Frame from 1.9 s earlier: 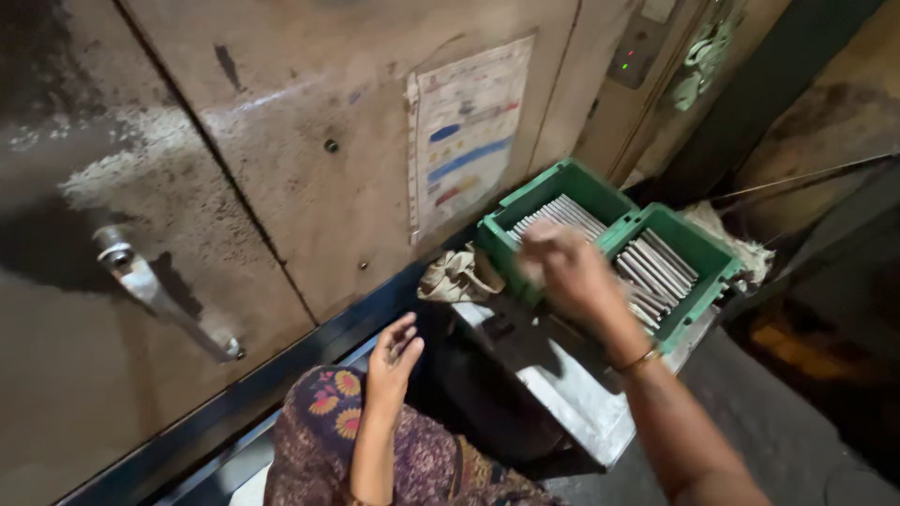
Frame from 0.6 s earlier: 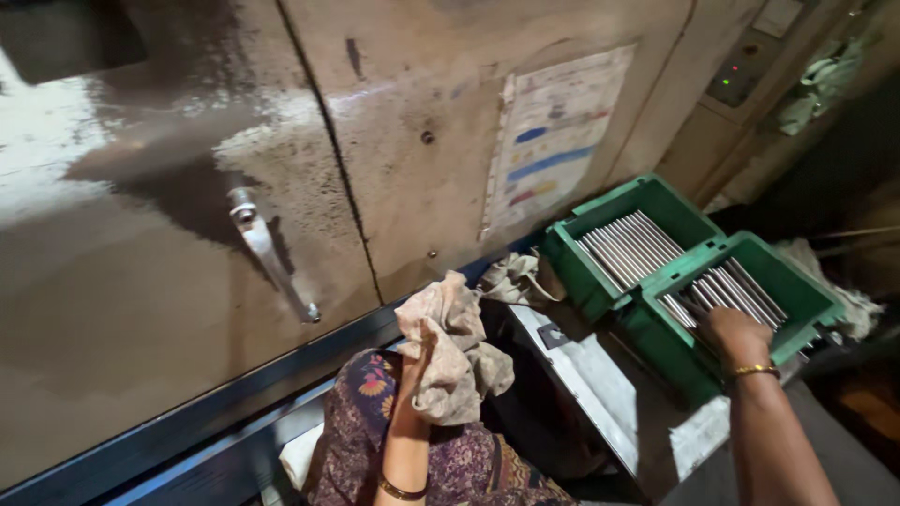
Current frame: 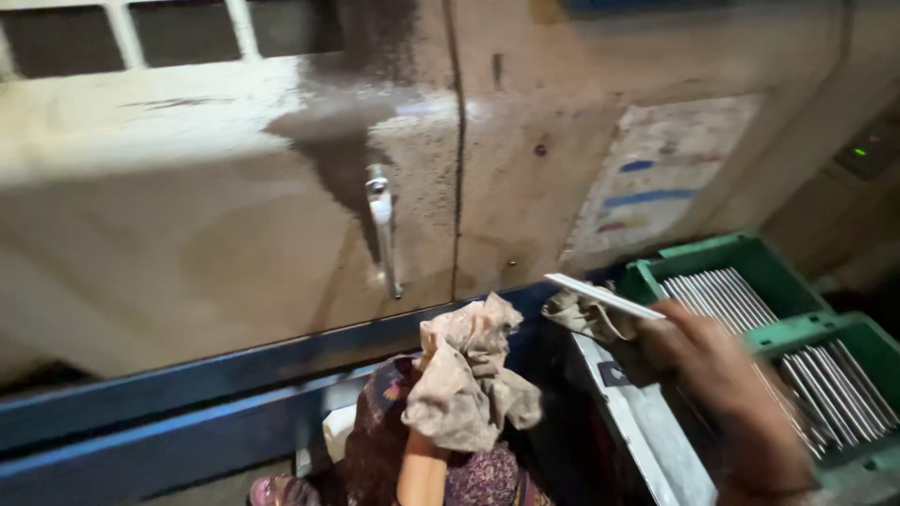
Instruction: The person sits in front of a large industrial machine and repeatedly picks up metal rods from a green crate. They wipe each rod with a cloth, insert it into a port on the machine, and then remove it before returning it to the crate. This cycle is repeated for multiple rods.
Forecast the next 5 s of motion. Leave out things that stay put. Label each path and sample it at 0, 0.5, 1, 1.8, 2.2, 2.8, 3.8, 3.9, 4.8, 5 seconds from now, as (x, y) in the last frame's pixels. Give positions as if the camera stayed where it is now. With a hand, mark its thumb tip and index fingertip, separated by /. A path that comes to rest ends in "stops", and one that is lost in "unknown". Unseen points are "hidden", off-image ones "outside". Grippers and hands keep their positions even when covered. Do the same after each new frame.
beige wiping cloth: (470, 377) (308, 460) outside (327, 456) (354, 466) (387, 461) (581, 322) (638, 313) (749, 387) (749, 387)
steel rod: (607, 298) (257, 440) (282, 492) (281, 411) (330, 415) (444, 321) hidden hidden (548, 312) (448, 313)
left hand: (458, 338)/(473, 333) (274, 430)/(290, 408) (108, 496)/(132, 466) (317, 416)/(325, 412) (359, 426)/(350, 421) (383, 427)/(373, 406) (450, 378)/(440, 359) (455, 375)/(450, 359) (472, 383)/(465, 357) (443, 382)/(420, 338)
right hand: (655, 329)/(648, 331) (333, 481)/(340, 469) (339, 486)/(354, 494) (369, 417)/(360, 383) (363, 384)/(346, 369) (478, 288)/(452, 302) (620, 261)/(546, 264) (666, 273)/(644, 265) (558, 295)/(552, 253) (454, 285)/(445, 231)

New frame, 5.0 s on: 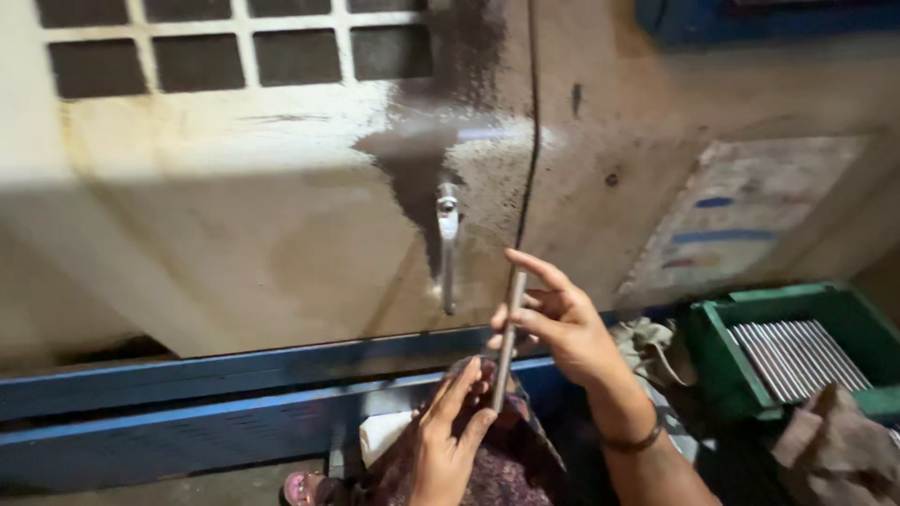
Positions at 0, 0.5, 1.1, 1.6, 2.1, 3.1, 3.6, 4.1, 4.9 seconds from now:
steel rod: (508, 340) (371, 350) (403, 252) (520, 214) (492, 216) (488, 223) stops
left hand: (496, 409)/(476, 362) (421, 407)/(425, 387) (369, 351)/(371, 337) (459, 270)/(450, 238) (457, 259)/(437, 228) (473, 257)/(445, 224) stops
right hand: (517, 313)/(510, 258) (369, 338)/(339, 329) (377, 289)/(358, 294) (498, 184)/(498, 174) (473, 179)/(476, 171) (466, 181)/(465, 174) stops

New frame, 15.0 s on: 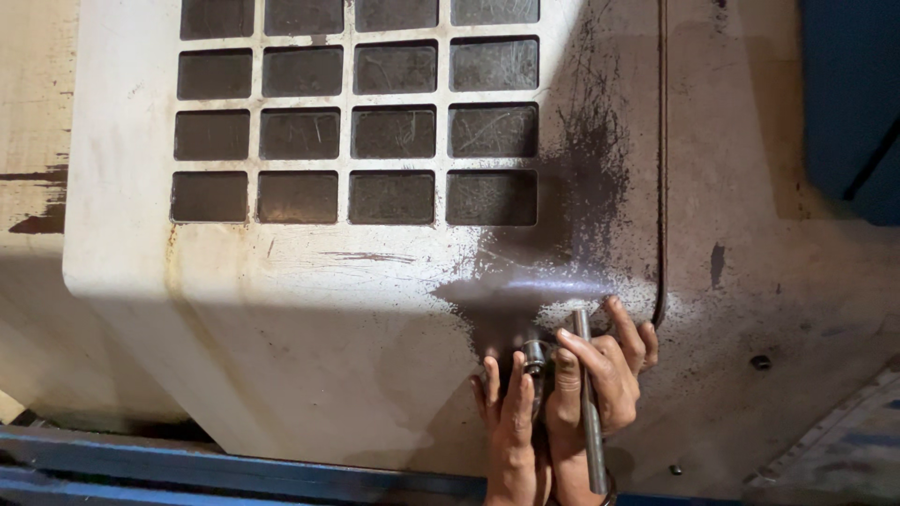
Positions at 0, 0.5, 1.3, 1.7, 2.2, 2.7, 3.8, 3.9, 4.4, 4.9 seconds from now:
steel rod: (589, 402) (586, 398) (585, 401) (573, 408) (551, 406) (544, 402) stops
left hand: (553, 413)/(525, 378) (500, 421)/(495, 380) (411, 284)/(399, 230) (413, 282)/(401, 228) (416, 276)/(403, 223) stops
right hand: (564, 342)/(561, 330) (559, 341)/(557, 325) (557, 347)/(555, 330) (537, 363)/(532, 341) (503, 367)/(500, 354) (492, 360)/(490, 353) stops

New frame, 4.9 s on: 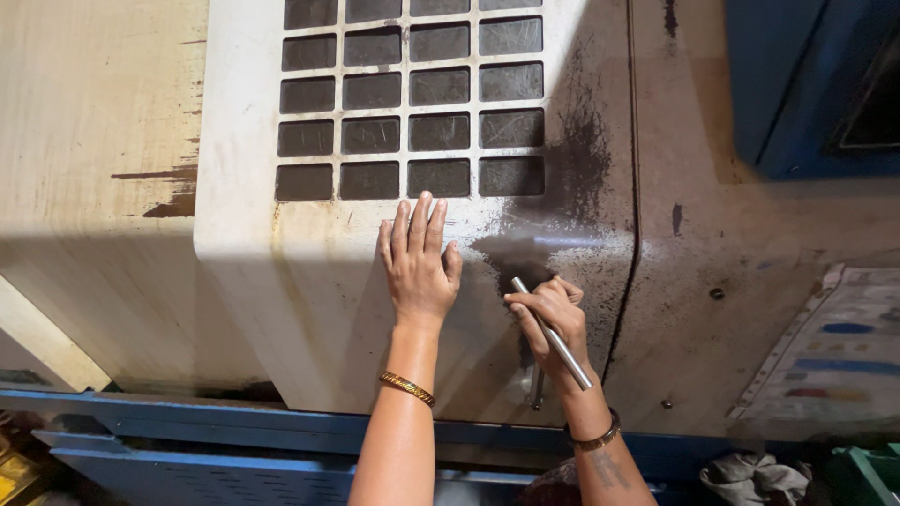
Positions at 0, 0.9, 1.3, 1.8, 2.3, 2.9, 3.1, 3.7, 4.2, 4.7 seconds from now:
steel rod: (551, 333) (552, 335) (552, 336) (550, 337) (550, 341) (610, 358) (619, 358) (596, 359) (552, 327) (473, 271)
sliding machine door with grid window: (404, 226) (404, 226) (404, 226) (404, 226) (404, 226) (404, 226) (402, 229) (340, 234) (233, 235) (157, 240)
left hand: (454, 243)/(441, 201) (453, 243)/(440, 202) (454, 244)/(440, 203) (453, 244)/(440, 203) (453, 261)/(436, 222) (546, 343)/(529, 305) (543, 353)/(532, 311) (476, 355)/(463, 306) (366, 356)/(351, 325) (299, 359)/(297, 351)
right hand: (511, 304)/(509, 298) (512, 304)/(510, 299) (511, 306)/(510, 300) (510, 307)/(510, 300) (510, 308)/(510, 300) (594, 324)/(584, 310) (611, 328)/(605, 310) (586, 343)/(567, 316) (519, 308)/(507, 306) (466, 236)/(456, 230)

